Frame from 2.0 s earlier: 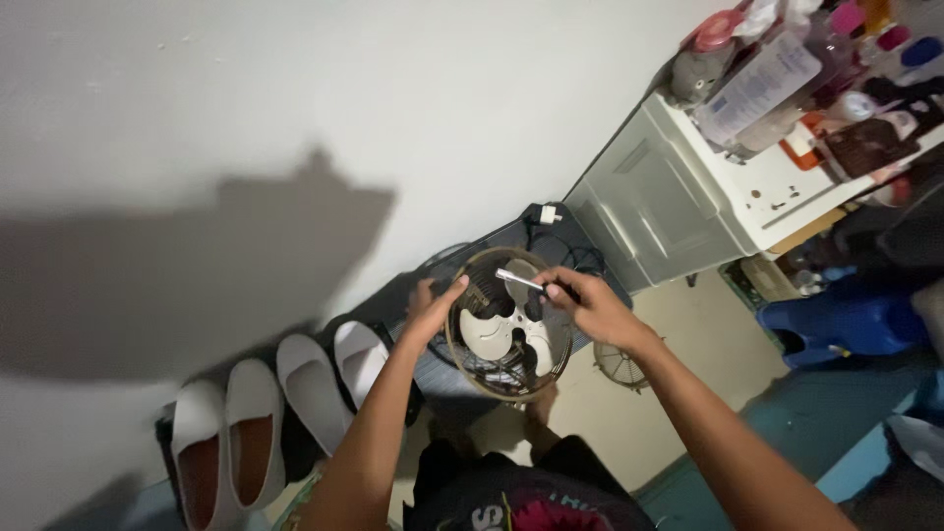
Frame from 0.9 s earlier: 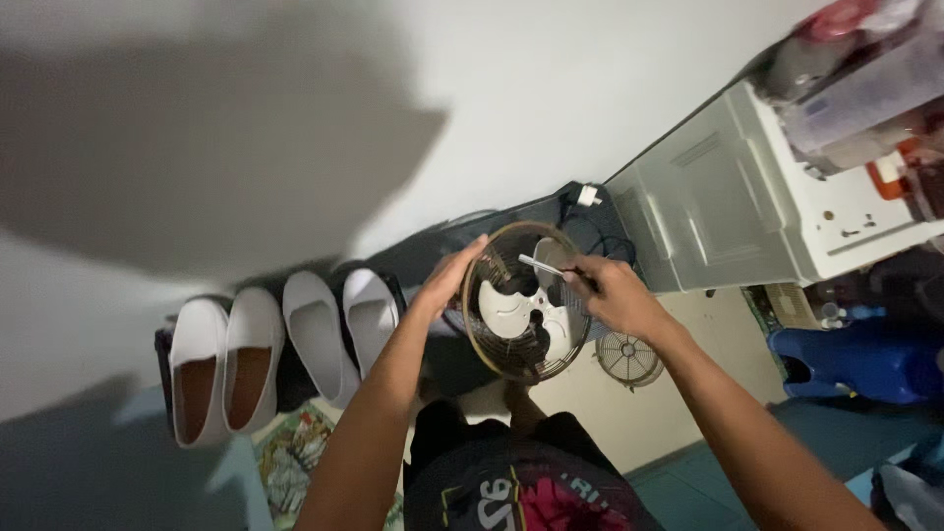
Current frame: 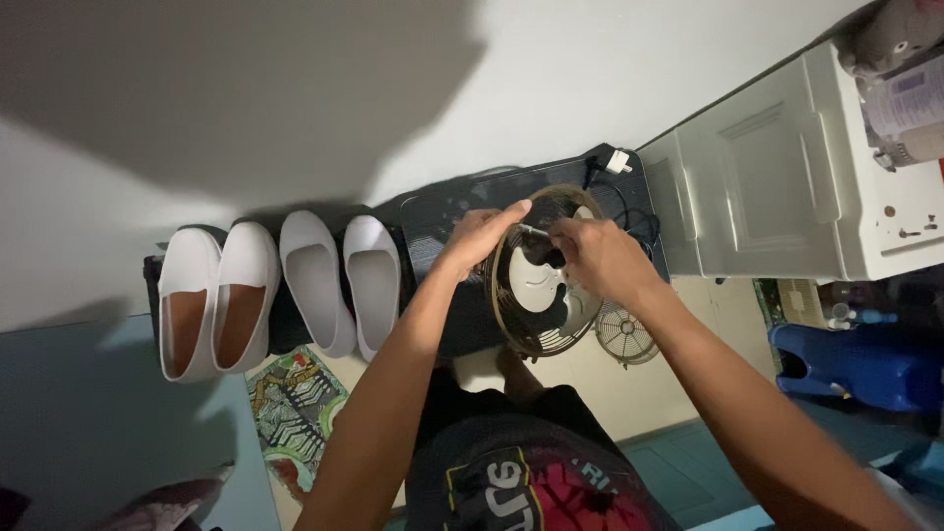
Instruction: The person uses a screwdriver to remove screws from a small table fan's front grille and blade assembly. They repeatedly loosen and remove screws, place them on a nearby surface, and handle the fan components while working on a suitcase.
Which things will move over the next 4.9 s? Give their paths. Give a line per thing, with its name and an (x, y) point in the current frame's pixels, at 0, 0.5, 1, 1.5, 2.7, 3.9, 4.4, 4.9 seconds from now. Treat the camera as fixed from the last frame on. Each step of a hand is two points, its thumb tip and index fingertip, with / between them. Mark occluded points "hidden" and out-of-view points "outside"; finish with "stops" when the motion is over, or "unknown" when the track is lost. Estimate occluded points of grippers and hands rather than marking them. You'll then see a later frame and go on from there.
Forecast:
left hand: (527, 207)/(510, 222) (526, 203)/(510, 220) (523, 203)/(510, 217) (518, 201)/(506, 216) (512, 196)/(501, 217) stops
right hand: (558, 240)/(553, 235) (546, 240)/(549, 242) (550, 247)/(552, 242) (545, 238)/(544, 251) (552, 250)/(533, 218) (537, 238)/(535, 238) (536, 225)/(547, 241) (540, 232)/(536, 220)

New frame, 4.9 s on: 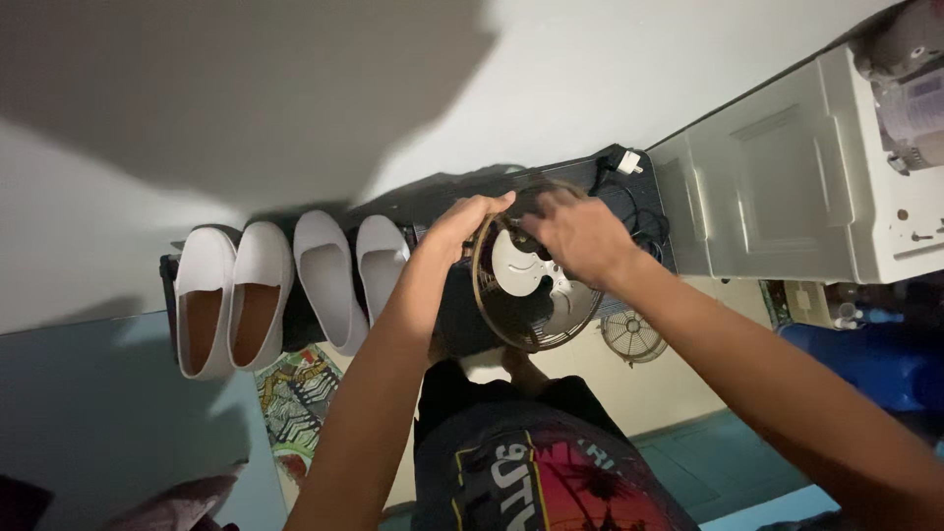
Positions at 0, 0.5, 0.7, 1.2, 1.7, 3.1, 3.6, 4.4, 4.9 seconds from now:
left hand: (512, 195)/(509, 219) (512, 194)/(508, 212) (510, 198)/(511, 205) (511, 195)/(509, 218) (512, 194)/(510, 219) (503, 191)/(498, 224) (515, 193)/(511, 220) (515, 189)/(505, 215) (515, 228)/(511, 230)
right hand: (541, 230)/(538, 218) (539, 226)/(534, 221) (549, 243)/(534, 228) (567, 255)/(528, 208) (580, 243)/(537, 210) (552, 241)/(523, 225) (547, 233)/(527, 226) (545, 227)/(529, 224) (554, 219)/(545, 223)

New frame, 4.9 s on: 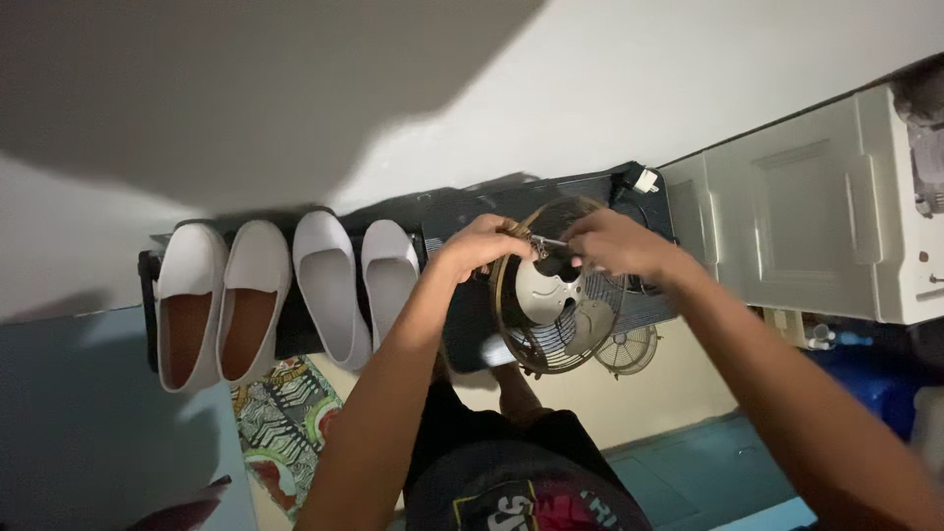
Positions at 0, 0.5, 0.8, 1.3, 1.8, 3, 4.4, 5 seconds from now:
small table fan with white blades: (559, 288) (559, 291) (558, 292) (562, 293) (558, 293) (558, 294) (568, 305) (555, 299)
black-handled socket screwdriver: (568, 246) (571, 249) (567, 253) (575, 256) (570, 263) (585, 272) outside outside
left hand: (531, 251)/(525, 252) (533, 211)/(530, 234) (544, 223)/(538, 239) (543, 233)/(527, 241) (542, 230)/(532, 243) (543, 233)/(533, 246) (537, 241)/(535, 258) (546, 226)/(533, 238)
right hand: (573, 245)/(561, 247) (561, 252)/(563, 233) (565, 262)/(557, 248) (571, 265)/(571, 249) (563, 255)/(565, 271) (587, 276)/(582, 263) outside outside

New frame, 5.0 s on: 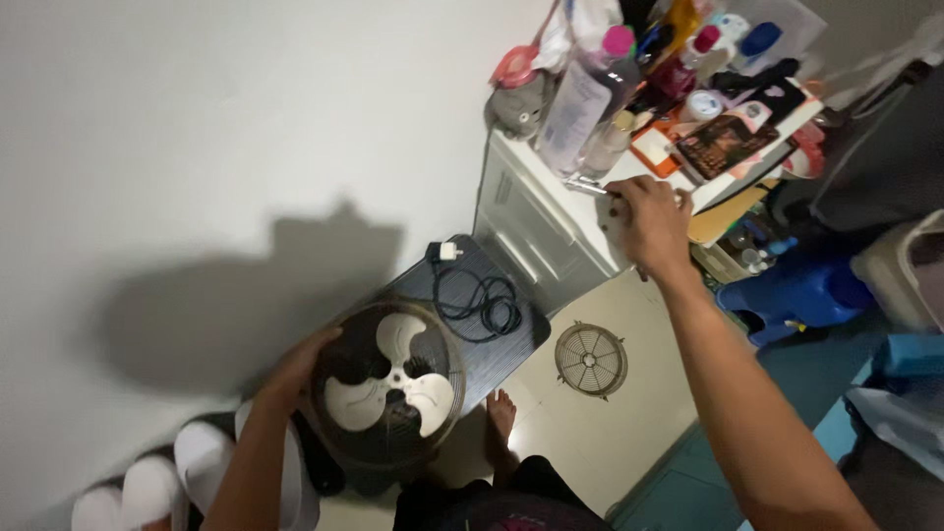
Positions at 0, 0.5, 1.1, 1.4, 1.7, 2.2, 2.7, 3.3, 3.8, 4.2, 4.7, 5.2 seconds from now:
small table fan with white blades: (388, 383) (373, 393) (354, 382) stops
black-handled socket screwdriver: (611, 193) (603, 200) (546, 213) stops
left hand: (335, 331)/(347, 341) (314, 340)/(335, 341) (294, 336)/(322, 356) (293, 338)/(322, 350) (284, 344)/(320, 356) (290, 343)/(317, 365) (286, 342)/(319, 361) (290, 342)/(321, 363) (293, 342)/(322, 363) (294, 341)/(321, 364) (295, 343)/(315, 369) (298, 338)/(315, 360)
right hand: (622, 210)/(609, 190) (611, 212)/(607, 184) (328, 368)/(318, 346) (294, 381)/(288, 363) (314, 357)/(307, 348) (295, 391)/(297, 383) (315, 359)/(315, 348) (313, 356)/(321, 354) (306, 363)/(307, 351) (309, 364)/(312, 349) (311, 365)/(321, 352) (321, 360)/(318, 350)

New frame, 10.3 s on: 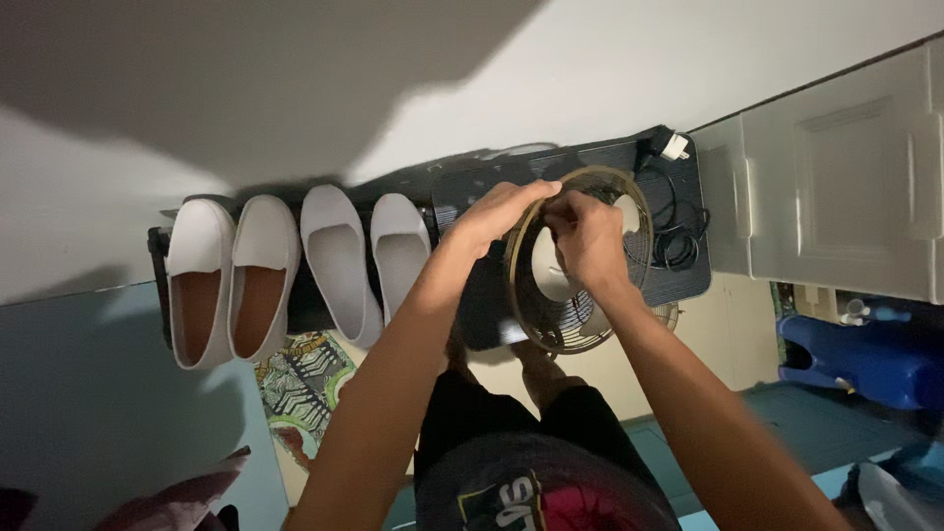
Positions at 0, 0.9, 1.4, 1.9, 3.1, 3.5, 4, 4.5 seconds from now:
small table fan with white blades: (580, 260) (578, 259) (579, 260) (575, 262) (565, 263) (546, 255) (543, 262) (546, 263)
small metal nut: hidden hidden hidden (571, 219) (755, 225) (793, 238) hidden hidden
left hand: (555, 184)/(550, 213) (552, 184)/(551, 213) (553, 184)/(549, 216) (553, 186)/(546, 209) (536, 189)/(524, 195) (514, 174)/(506, 188) (506, 178)/(517, 189) (512, 181)/(523, 197)
right hand: (555, 214)/(551, 204) (554, 218)/(551, 205) (561, 221)/(549, 205) (584, 226)/(580, 213) (766, 236)/(748, 221) (803, 246)/(777, 238) (685, 270)/(665, 258) (624, 259)/(611, 248)

